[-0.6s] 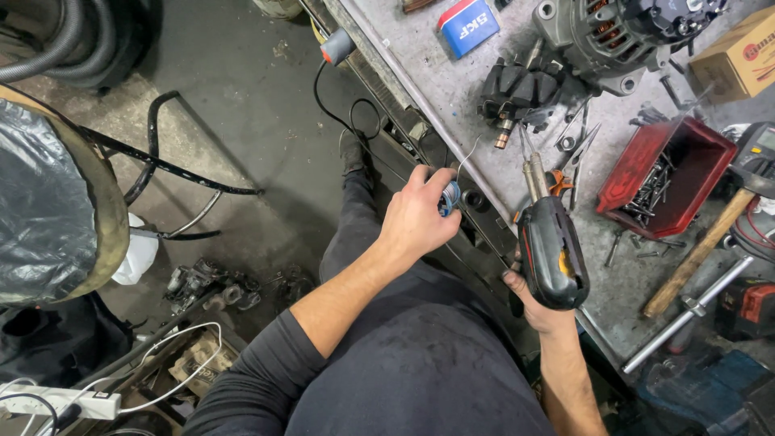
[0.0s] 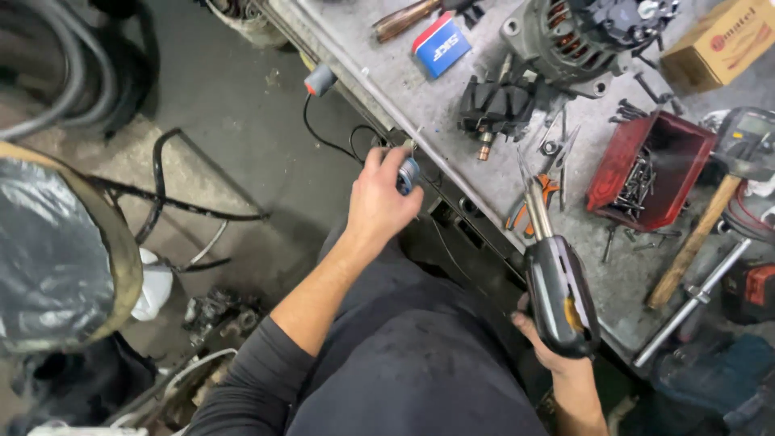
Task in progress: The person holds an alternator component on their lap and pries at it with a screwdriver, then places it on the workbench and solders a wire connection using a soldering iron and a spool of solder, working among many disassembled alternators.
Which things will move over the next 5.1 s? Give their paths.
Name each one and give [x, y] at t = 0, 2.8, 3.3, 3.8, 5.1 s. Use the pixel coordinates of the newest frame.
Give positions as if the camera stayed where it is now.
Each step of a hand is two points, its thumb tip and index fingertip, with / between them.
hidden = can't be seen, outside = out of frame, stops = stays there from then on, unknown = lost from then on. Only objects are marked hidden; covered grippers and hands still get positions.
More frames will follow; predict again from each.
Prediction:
blue spool of solder wire: [407, 176] [457, 50] stops
black and red soldering gun: [559, 294] hidden hidden [470, 429] [532, 411]
black alternator rotor with copper slip rings: [496, 107] [509, 148] [536, 160] [526, 173] [509, 210]
left hand: [416, 187]/[411, 151] [482, 186]/[511, 117] [525, 223]/[512, 111] [511, 239]/[506, 114] [459, 257]/[477, 178]

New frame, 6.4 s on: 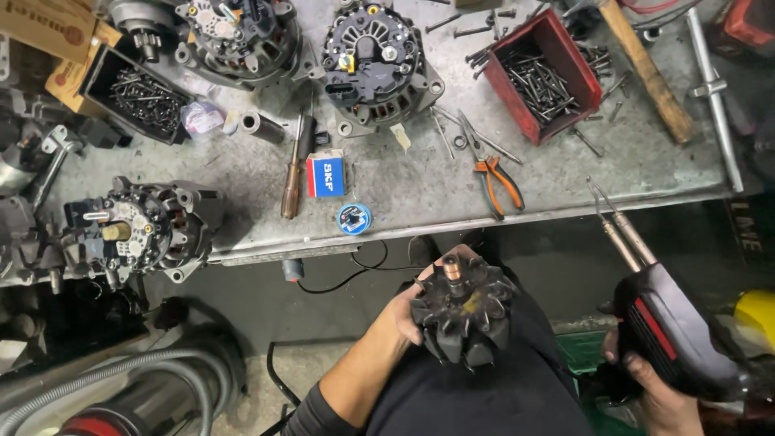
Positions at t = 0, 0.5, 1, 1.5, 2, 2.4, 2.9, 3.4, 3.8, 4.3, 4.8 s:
black and red soldering gun: [676, 329] [603, 228] [600, 196] [603, 163] [584, 200] [584, 200] [584, 200] [584, 200] [584, 200] [584, 200] [602, 192]
black alternator rotor with copper slip rings: [465, 309] [448, 302] [435, 239] [421, 243] [435, 266] [450, 278] [444, 218] [407, 175] [406, 170] [408, 164] [408, 164]
left hand: [417, 342]/[475, 261] [422, 266]/[453, 246] [416, 247]/[423, 207] [384, 255]/[428, 224] [406, 292]/[444, 216] [420, 304]/[450, 221] [430, 220]/[421, 183] [421, 187]/[393, 161] [420, 182]/[396, 158] [401, 189]/[371, 165] [381, 230]/[358, 210]
right hand: [626, 356]/[623, 320] [584, 249]/[636, 211] [578, 214]/[638, 180] [561, 196]/[639, 167] [555, 216]/[665, 189] [449, 334]/[472, 233] [439, 242]/[473, 183] [414, 195]/[442, 152] [414, 191]/[445, 149] [427, 208]/[471, 139] [580, 219]/[621, 207]

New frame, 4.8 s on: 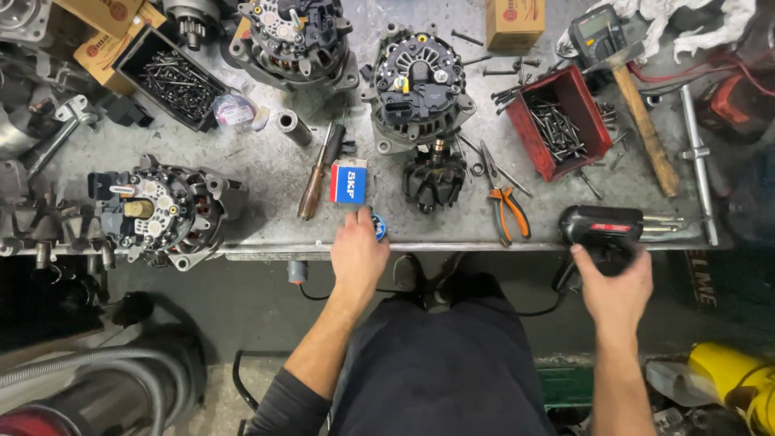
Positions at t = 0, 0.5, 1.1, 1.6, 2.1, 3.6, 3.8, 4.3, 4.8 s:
blue spool of solder wire: [377, 228] [382, 230] [374, 211] [362, 197] [354, 174] [391, 306] [343, 318] [228, 409] [334, 376]
black and red soldering gun: [604, 226] [603, 233] [665, 304] [639, 291] [585, 243] hidden [698, 337] [648, 252] [604, 279]
left hand: [386, 239]/[365, 217] [387, 230]/[376, 199] [378, 213]/[376, 192] [374, 206]/[383, 174] [372, 192]/[384, 168] [412, 330]/[425, 318] [360, 344]/[374, 340] [241, 419]/[253, 410] [348, 358]/[346, 356]
right hand: [574, 250]/[611, 243] [558, 254]/[646, 237] [622, 331]/[690, 290] [608, 359]/[598, 283] [576, 316]/[576, 260] unknown

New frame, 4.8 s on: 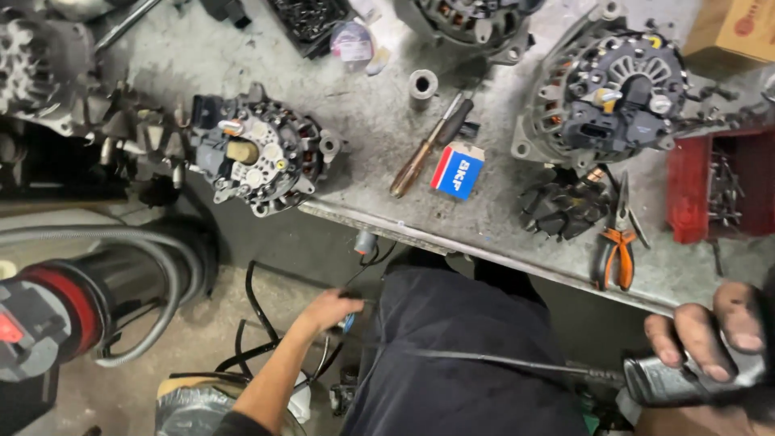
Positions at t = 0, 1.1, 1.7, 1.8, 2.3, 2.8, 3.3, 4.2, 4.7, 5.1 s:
blue spool of solder wire: [345, 321] [329, 372] [345, 262] [350, 262] [361, 265] [334, 268] [340, 253] [462, 232] [482, 196] [472, 210]
black and red soldering gun: [733, 369] [742, 299] [734, 329] [732, 321] [742, 319] [762, 334] outside outside [769, 371] outside
left hand: [360, 306]/[356, 301] [320, 354]/[331, 362] [344, 244]/[343, 242] [346, 242]/[351, 241] [359, 240]/[365, 248] [347, 246]/[345, 247] [356, 251]/[350, 248] [466, 192]/[482, 213] [479, 164]/[500, 159] [469, 184]/[497, 173]
right hand: outside/[768, 364] [699, 312]/[682, 302] [728, 334]/[677, 333] [726, 328]/[675, 325] [686, 361]/[701, 323] [764, 338]/[730, 341] outside/[753, 370] outside [663, 355]/[710, 320] [707, 397]/[724, 326]

